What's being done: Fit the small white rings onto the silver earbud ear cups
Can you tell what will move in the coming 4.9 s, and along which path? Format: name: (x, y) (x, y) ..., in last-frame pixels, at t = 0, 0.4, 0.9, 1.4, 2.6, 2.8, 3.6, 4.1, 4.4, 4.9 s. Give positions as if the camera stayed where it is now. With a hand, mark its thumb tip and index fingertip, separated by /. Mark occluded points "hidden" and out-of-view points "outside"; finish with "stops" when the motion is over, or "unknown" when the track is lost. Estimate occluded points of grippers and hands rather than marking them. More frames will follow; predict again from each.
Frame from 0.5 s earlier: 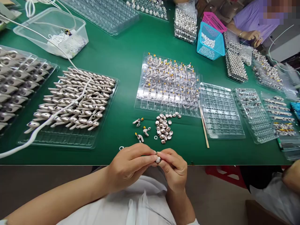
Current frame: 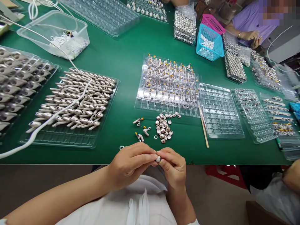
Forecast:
small silver earbud with white ring: (158, 159) (158, 159) (158, 156) (157, 156) (159, 152) (160, 153) (159, 153) (158, 154) (157, 153) (157, 151)
left hand: (152, 160)/(160, 160) (153, 159)/(161, 159) (152, 157)/(161, 156) (150, 158)/(160, 156) (154, 155)/(163, 151) (153, 155)/(163, 151) (154, 155)/(164, 152) (152, 153)/(162, 152) (152, 153)/(163, 150) (158, 155)/(160, 148)
right hand: (159, 161)/(159, 154) (159, 161)/(158, 154) (159, 161)/(156, 152) (160, 161)/(158, 152) (159, 158)/(154, 150) (160, 158)/(155, 151) (160, 160)/(156, 151) (161, 156)/(155, 150) (161, 156)/(156, 150) (160, 156)/(157, 149)

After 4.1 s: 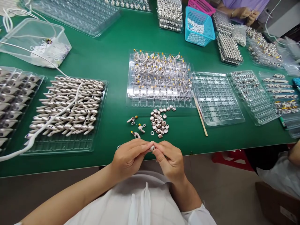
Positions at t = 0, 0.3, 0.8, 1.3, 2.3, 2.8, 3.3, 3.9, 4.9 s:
small silver earbud with white ring: (152, 148) (152, 148) (152, 146) (155, 143) (153, 144) (151, 146) (154, 143) (158, 144) (155, 146)
left hand: (147, 149)/(156, 146) (148, 148)/(156, 144) (153, 150)/(155, 143) (156, 146)/(157, 140) (152, 146)/(155, 140) (151, 146)/(154, 143) (156, 143)/(159, 138) (156, 143)/(160, 140) (155, 141)/(158, 141)
right hand: (157, 150)/(149, 145) (156, 150)/(151, 145) (156, 150)/(152, 144) (159, 146)/(155, 140) (157, 149)/(156, 140) (153, 151)/(153, 143) (157, 148)/(156, 141) (160, 150)/(159, 143) (158, 151)/(156, 145)

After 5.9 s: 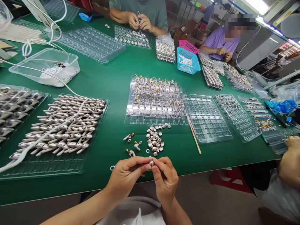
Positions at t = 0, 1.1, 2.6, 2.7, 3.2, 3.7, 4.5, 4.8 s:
small silver earbud with white ring: (151, 163) (151, 166) (150, 169) stops
left hand: (152, 165)/(153, 161) (147, 169)/(150, 165) (145, 170)/(149, 169) (145, 170)/(149, 169) (145, 170)/(149, 169) (145, 170)/(149, 169) (145, 172)/(148, 169) (146, 173)/(150, 167)
right hand: (155, 167)/(152, 160) (153, 168)/(151, 165) stops

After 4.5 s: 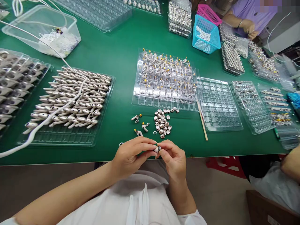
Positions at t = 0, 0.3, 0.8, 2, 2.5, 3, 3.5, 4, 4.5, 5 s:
left hand: (153, 151)/(157, 149) (154, 153)/(158, 147) (155, 152)/(158, 147) (154, 146)/(157, 144) (158, 145)/(161, 142) (158, 145)/(161, 142) (160, 148)/(160, 146) (160, 149)/(159, 147) stops
right hand: (160, 151)/(159, 146) (159, 152)/(159, 147) (159, 154)/(159, 147) (155, 153)/(156, 147) (158, 154)/(158, 149) (163, 153)/(158, 148) (161, 155)/(159, 153) (161, 155)/(162, 153) (160, 154)/(159, 150) (158, 154)/(158, 149)

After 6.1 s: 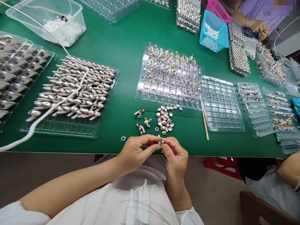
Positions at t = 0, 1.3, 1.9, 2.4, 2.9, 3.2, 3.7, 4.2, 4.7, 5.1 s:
small silver earbud with white ring: (161, 143) (159, 147) (158, 148) (157, 148) (158, 148) (158, 147) stops
left hand: (160, 146)/(163, 141) (153, 148)/(161, 147) (150, 148)/(158, 147) (149, 149)/(158, 147) (152, 149)/(159, 148) (152, 148)/(159, 147) (152, 149)/(160, 148) (151, 150)/(159, 149) (149, 150)/(158, 147) (149, 149)/(161, 144)
right hand: (163, 145)/(162, 141) (161, 149)/(159, 144) (159, 150)/(157, 146) (160, 150)/(157, 145) (159, 151)/(157, 145) (159, 150)/(157, 145) (159, 150)/(155, 144) (158, 151)/(155, 145) (157, 153)/(155, 144) (157, 150)/(154, 142)

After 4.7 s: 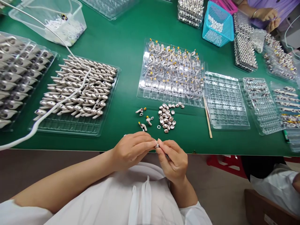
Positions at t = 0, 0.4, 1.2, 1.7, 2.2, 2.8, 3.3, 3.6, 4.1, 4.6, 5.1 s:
small silver earbud with white ring: (157, 146) (158, 144) (159, 144) (159, 144) (159, 145) (158, 146) (157, 147) (156, 147) (162, 142) (164, 144) (164, 145)
left hand: (151, 148)/(160, 145) (151, 147)/(162, 142) (154, 147)/(163, 143) (153, 148)/(162, 145) (153, 148)/(161, 146) (150, 149)/(160, 149) (148, 150)/(158, 152) (147, 149)/(156, 154) (154, 144)/(163, 145) (161, 145)/(164, 145) (160, 145)/(166, 145)
right hand: (159, 150)/(156, 142) (159, 148)/(156, 140) (160, 148)/(154, 140) (160, 150)/(155, 140) (159, 150)/(155, 141) (159, 151)/(154, 143) (157, 151)/(152, 148) (157, 151)/(152, 150) (161, 148)/(158, 138) (166, 149)/(164, 138) (166, 149)/(162, 140)

